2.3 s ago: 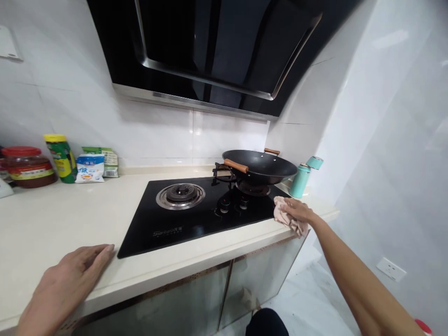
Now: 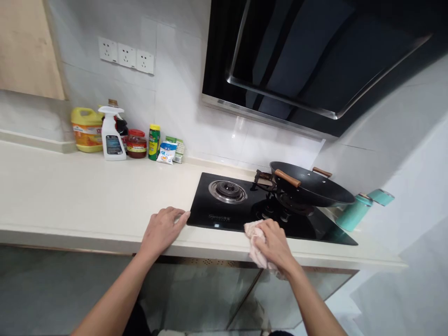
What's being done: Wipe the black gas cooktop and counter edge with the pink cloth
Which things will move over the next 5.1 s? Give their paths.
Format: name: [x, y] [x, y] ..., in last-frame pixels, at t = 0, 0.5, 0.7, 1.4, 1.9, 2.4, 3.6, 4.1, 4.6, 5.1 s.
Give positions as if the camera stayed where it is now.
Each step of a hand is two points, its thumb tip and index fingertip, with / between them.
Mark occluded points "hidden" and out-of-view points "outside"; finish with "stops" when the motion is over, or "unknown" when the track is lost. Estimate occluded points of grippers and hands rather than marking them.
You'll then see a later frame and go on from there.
pink cloth: [258, 245] [194, 241] [205, 225] [200, 221] [208, 221] [254, 237] [113, 238] [190, 242] [244, 241] [244, 242]
left hand: [188, 214]/[186, 216] [183, 210]/[184, 212] [180, 210]/[182, 211] [183, 214]/[184, 208] [213, 225]/[206, 203] [274, 263]/[264, 236] [93, 259]/[123, 221] [202, 267]/[215, 239] [255, 261]/[265, 242] [260, 258]/[267, 239]
right hand: [257, 238]/[255, 233] [189, 231]/[186, 222] [208, 215]/[203, 206] [195, 201]/[193, 200] [267, 225]/[261, 223] [278, 255]/[273, 243] [277, 255]/[274, 243] [276, 252]/[272, 243] [324, 254]/[314, 248] [323, 255]/[312, 246]

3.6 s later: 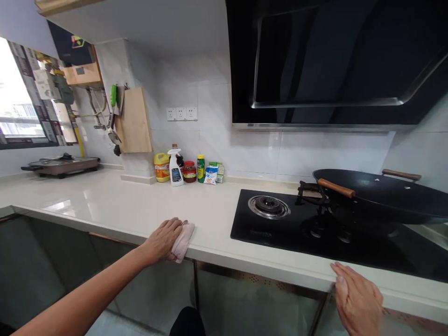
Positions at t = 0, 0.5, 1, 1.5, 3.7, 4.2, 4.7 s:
pink cloth: [181, 242] [236, 252] [291, 257] [290, 257] outside [411, 266] [257, 243]
left hand: [171, 255]/[186, 229] [249, 277]/[259, 251] [308, 283]/[318, 260] [313, 279]/[318, 257] [226, 226]/[226, 229] unknown
right hand: [339, 280]/[332, 264] [337, 276]/[330, 264] [418, 288]/[398, 278] [410, 287]/[392, 274] outside [395, 255]/[404, 252] [251, 246]/[258, 238]

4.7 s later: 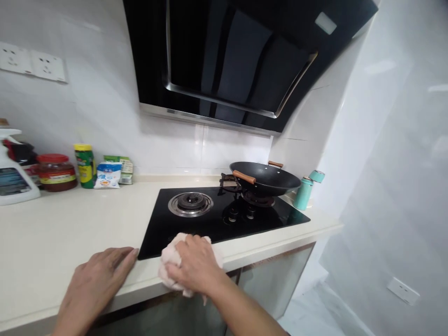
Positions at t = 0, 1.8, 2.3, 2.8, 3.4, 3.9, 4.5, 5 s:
pink cloth: [175, 261] [177, 198] [154, 214] [184, 231] [191, 261] [204, 240] [209, 240] [143, 262]
right hand: [167, 269]/[177, 253] [172, 197]/[175, 193] [150, 222]/[152, 215] [179, 243]/[181, 231] [190, 270]/[190, 257] [206, 224]/[204, 221] [196, 234]/[204, 218] [117, 268]/[128, 249]

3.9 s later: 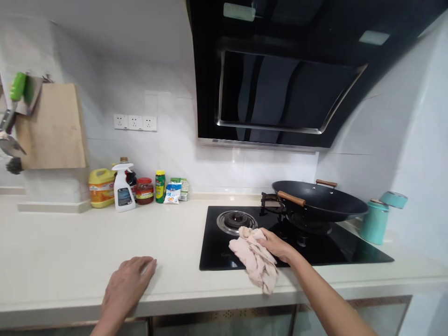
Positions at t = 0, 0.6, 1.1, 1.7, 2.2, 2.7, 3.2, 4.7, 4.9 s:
pink cloth: [255, 257] [259, 258] [205, 266] [301, 275] [240, 275] [244, 276] [302, 271] [297, 274] [239, 275]
right hand: [256, 240]/[253, 237] [247, 249]/[251, 234] [189, 267]/[193, 253] [301, 272]/[291, 258] [239, 282]/[236, 269] [243, 283]/[237, 266] [298, 268]/[294, 257] [292, 270]/[290, 260] [238, 282]/[237, 267]

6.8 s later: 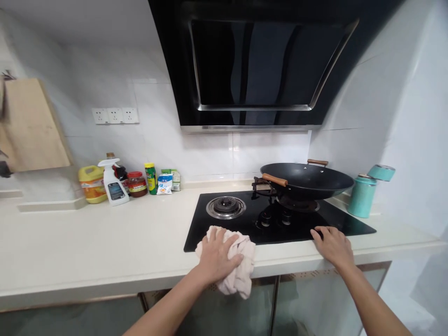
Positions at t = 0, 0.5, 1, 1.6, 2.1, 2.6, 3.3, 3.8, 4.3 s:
pink cloth: [234, 259] [261, 238] [204, 236] [250, 255] [230, 244] [201, 263] [263, 249] [191, 258] [193, 260]
left hand: [239, 256]/[237, 236] [264, 222]/[259, 219] [207, 226]/[208, 221] [270, 266]/[265, 244] [241, 243]/[237, 227] [215, 261]/[218, 243] [282, 247]/[276, 236] [200, 252]/[201, 234] [202, 245]/[206, 236]

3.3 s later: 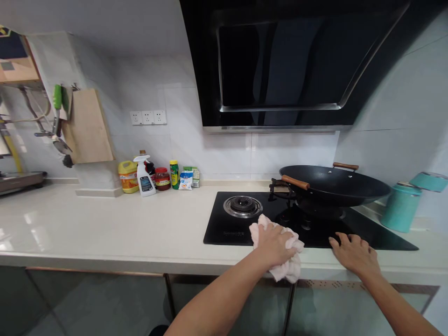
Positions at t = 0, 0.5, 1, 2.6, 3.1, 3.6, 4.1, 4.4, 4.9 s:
pink cloth: [280, 250] [210, 249] [211, 251] hidden hidden hidden [232, 218] [246, 224] [267, 224]
left hand: [301, 250]/[295, 239] [218, 245]/[219, 229] [220, 239]/[224, 230] unknown

